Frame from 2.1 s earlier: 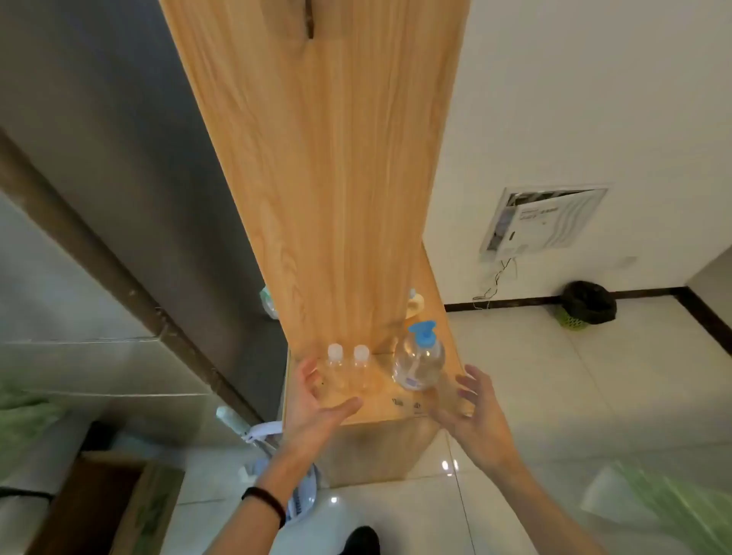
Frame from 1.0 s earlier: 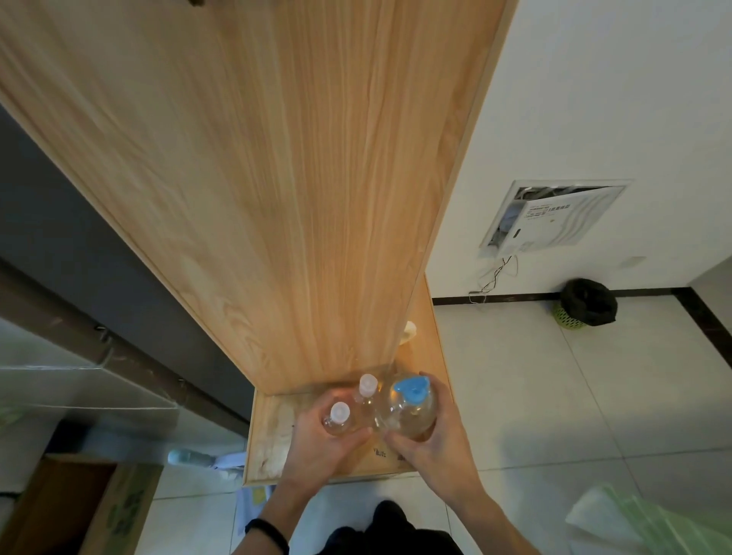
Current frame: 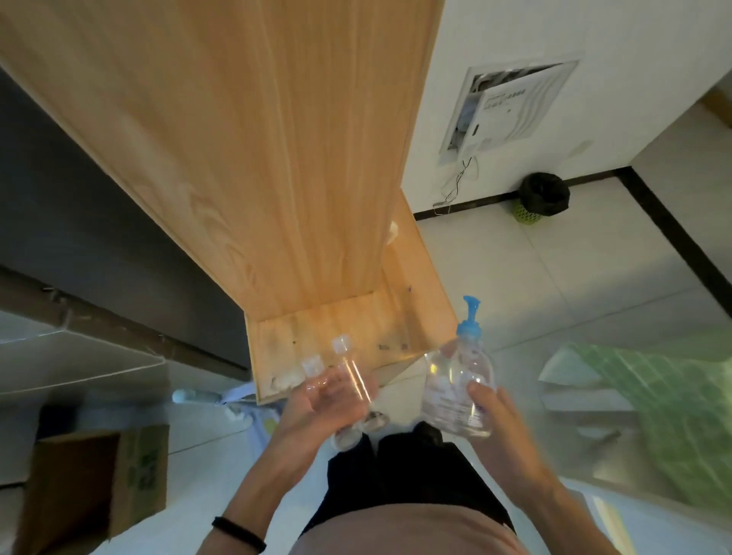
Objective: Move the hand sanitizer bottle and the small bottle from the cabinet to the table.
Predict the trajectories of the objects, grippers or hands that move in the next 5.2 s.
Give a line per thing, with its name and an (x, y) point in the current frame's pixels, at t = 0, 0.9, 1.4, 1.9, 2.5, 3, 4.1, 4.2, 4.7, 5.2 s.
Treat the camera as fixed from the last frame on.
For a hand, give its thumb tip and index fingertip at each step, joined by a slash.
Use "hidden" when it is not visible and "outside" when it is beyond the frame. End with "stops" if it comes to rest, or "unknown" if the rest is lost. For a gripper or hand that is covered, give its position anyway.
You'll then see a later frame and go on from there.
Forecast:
clear hand sanitizer bottle with blue pump: (459, 387) outside outside outside outside hidden hidden hidden outside outside
small clear plastic bottle: (331, 406) outside outside outside outside outside outside outside outside outside
small clear plastic bottle: (358, 387) outside outside outside outside outside outside outside outside outside
small translucent white bottle cap: (312, 366) outside outside outside outside outside outside outside outside outside
small translucent white bottle cap: (342, 344) outside outside outside outside outside outside outside outside outside
left hand: (370, 406)/(365, 375) outside outside outside outside outside outside outside outside outside
right hand: (461, 388)/(448, 365) outside outside outside outside unknown

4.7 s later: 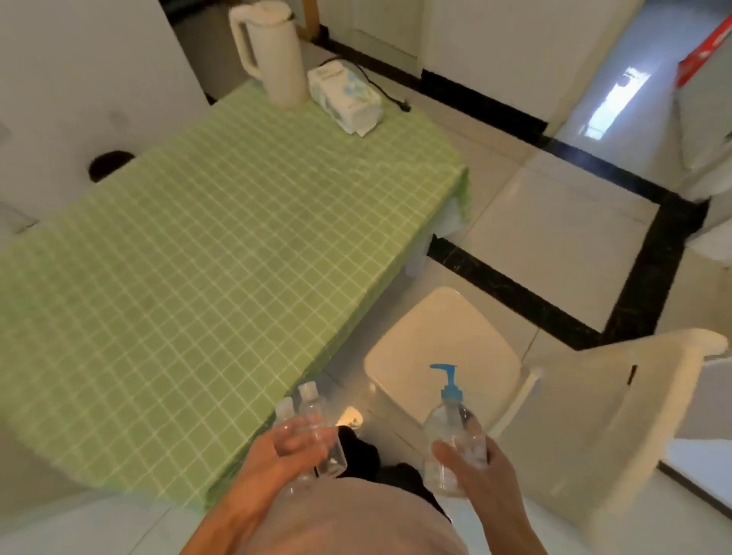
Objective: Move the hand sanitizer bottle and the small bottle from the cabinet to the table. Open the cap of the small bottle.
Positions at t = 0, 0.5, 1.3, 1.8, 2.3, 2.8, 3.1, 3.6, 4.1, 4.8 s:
clear hand sanitizer bottle with blue pump: (454, 444) (367, 352) (299, 259) (329, 178) (332, 170) (334, 172) (334, 172) (332, 170) (323, 165) (318, 162)
small clear plastic bottle: (294, 449) (230, 381) (248, 308) (294, 220) (300, 213) (301, 206) stops
small clear plastic bottle: (321, 435) (248, 357) (255, 290) (302, 204) (313, 199) (315, 195) stops
small translucent white bottle cap: (285, 407) (215, 346) (235, 292) (288, 214) (293, 205) (297, 192) stops
small translucent white bottle cap: (309, 391) (220, 318) (231, 269) (292, 187) (307, 186) (308, 180) stops
left hand: (329, 460)/(324, 424) (257, 368)/(257, 347) (271, 299)/(259, 288) (312, 215)/(298, 202) (318, 212)/(307, 197) (323, 206)/(310, 191) (319, 214)/(298, 195) (317, 212)/(297, 196) stops
right hand: (428, 445)/(451, 438) (351, 362)/(369, 344) (289, 277)/(300, 256) (331, 204)/(322, 173) (330, 195)/(328, 158) (329, 193)/(330, 155) (329, 192)/(330, 154) (326, 190)/(327, 156) (318, 183)/(320, 149) (323, 172)/(325, 146)

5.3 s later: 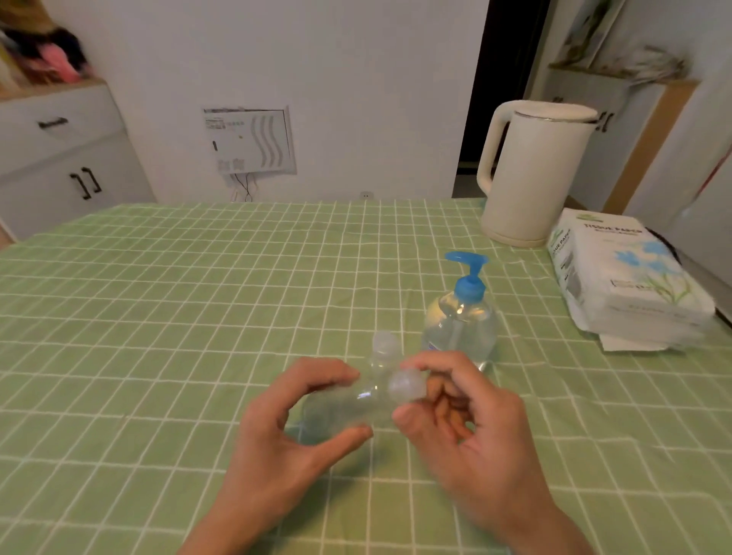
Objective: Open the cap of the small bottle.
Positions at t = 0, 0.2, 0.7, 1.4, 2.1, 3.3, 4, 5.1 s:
small clear plastic bottle: (347, 407) (353, 420) (345, 416) (342, 421) (251, 348) (265, 355) stops
small clear plastic bottle: (384, 368) (384, 368) (384, 368) (384, 368) (384, 368) (382, 397) (362, 400) (367, 402)
small translucent white bottle cap: (407, 386) (423, 390) (407, 388) (410, 395) (520, 370) stops
small translucent white bottle cap: (385, 343) (385, 343) (385, 343) (385, 343) (385, 343) (405, 357) (418, 366) (426, 367)
left hand: (368, 425)/(349, 368) (373, 442)/(363, 379) (352, 441)/(350, 379) (350, 447)/(349, 383) (267, 371)/(255, 345) (403, 418)/(391, 382) (373, 420)/(364, 378) (379, 423)/(365, 374)
right hand: (399, 405)/(402, 373) (412, 384)/(411, 387) (407, 408)/(419, 342) (400, 408)/(395, 379) (514, 373)/(511, 358) (392, 366)/(394, 346) (405, 372)/(408, 343) (429, 374)/(416, 358)

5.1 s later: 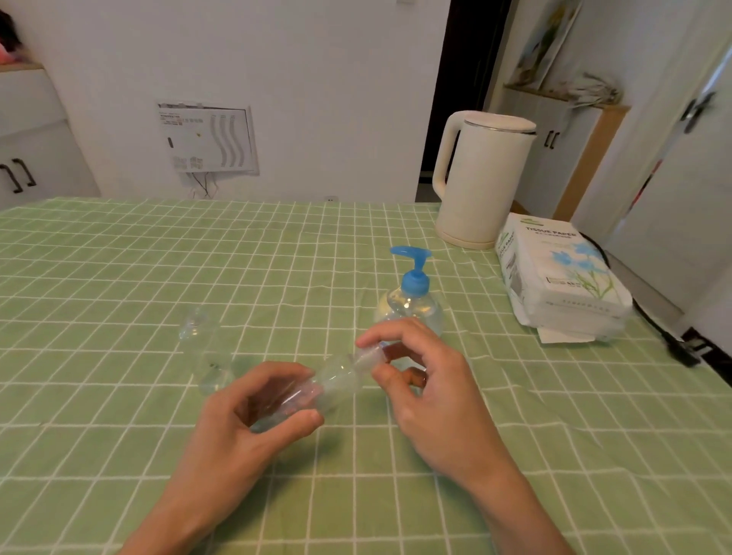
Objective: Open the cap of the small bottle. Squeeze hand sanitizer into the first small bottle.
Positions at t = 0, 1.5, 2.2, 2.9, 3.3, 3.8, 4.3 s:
small clear plastic bottle: (309, 395) (323, 348) (347, 291) (348, 272) (345, 268) (344, 264) (345, 272)
small translucent white bottle cap: (369, 358) (477, 372) stops
left hand: (320, 415)/(310, 368) (332, 376)/(323, 346) (346, 304)/(341, 278) (349, 289)/(343, 256) (345, 288)/(341, 251) (348, 279)/(343, 246) (350, 292)/(346, 257)
right hand: (373, 366)/(358, 348) (505, 276)/(487, 287) (422, 211)/(399, 223) (420, 229)/(397, 230) (410, 223)/(399, 202) (417, 235)/(403, 187) (420, 230)/(414, 199)

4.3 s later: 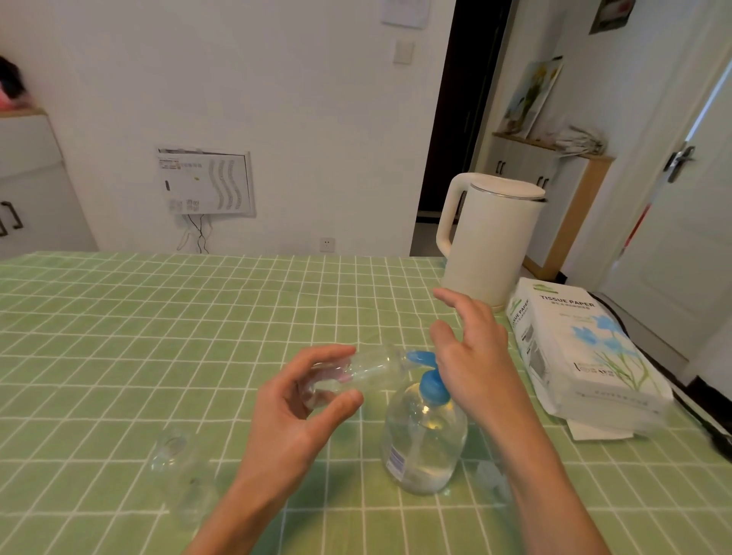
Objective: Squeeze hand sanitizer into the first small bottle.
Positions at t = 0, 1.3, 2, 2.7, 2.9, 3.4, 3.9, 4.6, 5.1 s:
small clear plastic bottle: (355, 373) (368, 384) (360, 379) (357, 384) (357, 380) (359, 383) stops
left hand: (360, 400)/(355, 354) (357, 408)/(363, 376) (359, 408)/(359, 372) (357, 417)/(358, 373) (354, 417)/(358, 373) (357, 411)/(356, 371) (338, 391)/(360, 365) (331, 386)/(360, 369) (328, 383)/(356, 366)
right hand: (437, 318)/(429, 282) (420, 306)/(419, 281) (421, 308)/(417, 284) (427, 315)/(418, 297) (427, 306)/(423, 288) (426, 311)/(419, 295) (428, 319)/(417, 304) (427, 313)/(417, 305) (429, 320)/(419, 308)

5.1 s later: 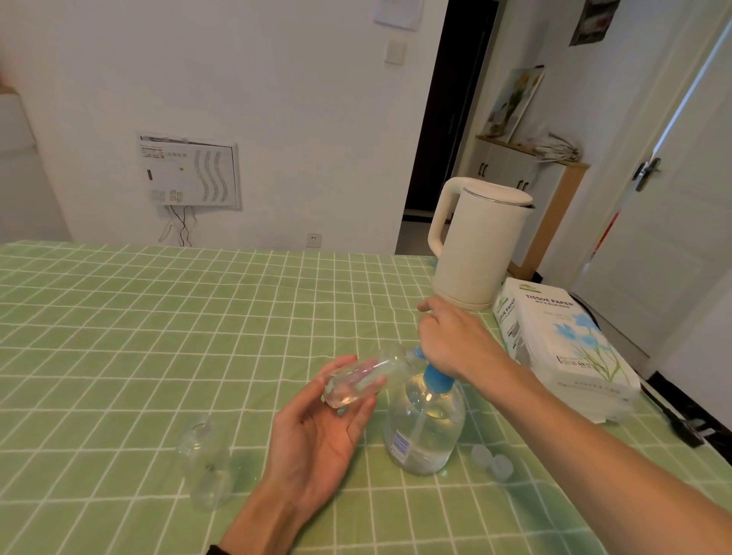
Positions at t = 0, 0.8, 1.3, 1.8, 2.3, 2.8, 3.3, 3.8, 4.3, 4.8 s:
right hand: (430, 316)/(418, 305) (429, 307)/(424, 292) (430, 310)/(423, 300) (427, 314)/(416, 307) (428, 315)/(422, 290) (426, 319)/(417, 306) (428, 313)/(421, 299) (430, 313)/(423, 300) (431, 314)/(424, 303) (427, 308)/(432, 281)

